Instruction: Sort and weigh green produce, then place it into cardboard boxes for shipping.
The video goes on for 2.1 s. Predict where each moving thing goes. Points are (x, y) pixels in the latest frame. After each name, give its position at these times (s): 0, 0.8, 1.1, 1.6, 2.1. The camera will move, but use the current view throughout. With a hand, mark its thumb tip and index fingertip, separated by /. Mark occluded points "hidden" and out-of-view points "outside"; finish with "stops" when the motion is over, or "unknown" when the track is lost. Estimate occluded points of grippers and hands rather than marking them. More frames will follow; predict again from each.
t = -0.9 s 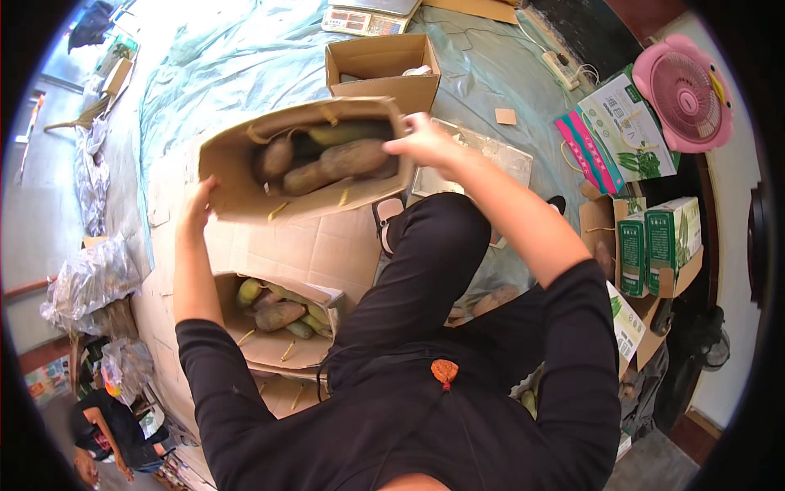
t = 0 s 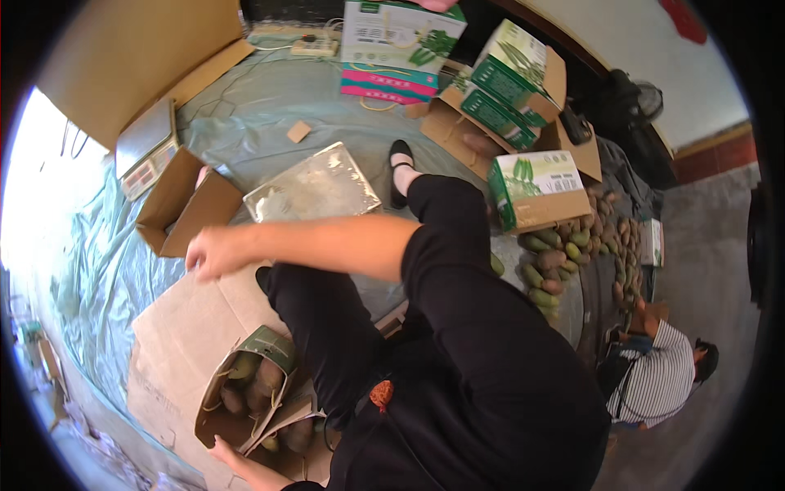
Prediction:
open cardboard box filled with radishes: (245, 389) (277, 391) stops
green and white printed produce box: (540, 190) (540, 190) (542, 170) (533, 165) (649, 107)
left hand: (216, 434)/(208, 434) (210, 260)/(200, 239) (265, 230)/(256, 209) (271, 226)/(262, 210) (276, 228)/(266, 211)
right hand: (203, 279)/(194, 269) (525, 215)/(538, 226) (517, 212)/(515, 217) (532, 189)/(531, 190) (573, 193)/(573, 180)

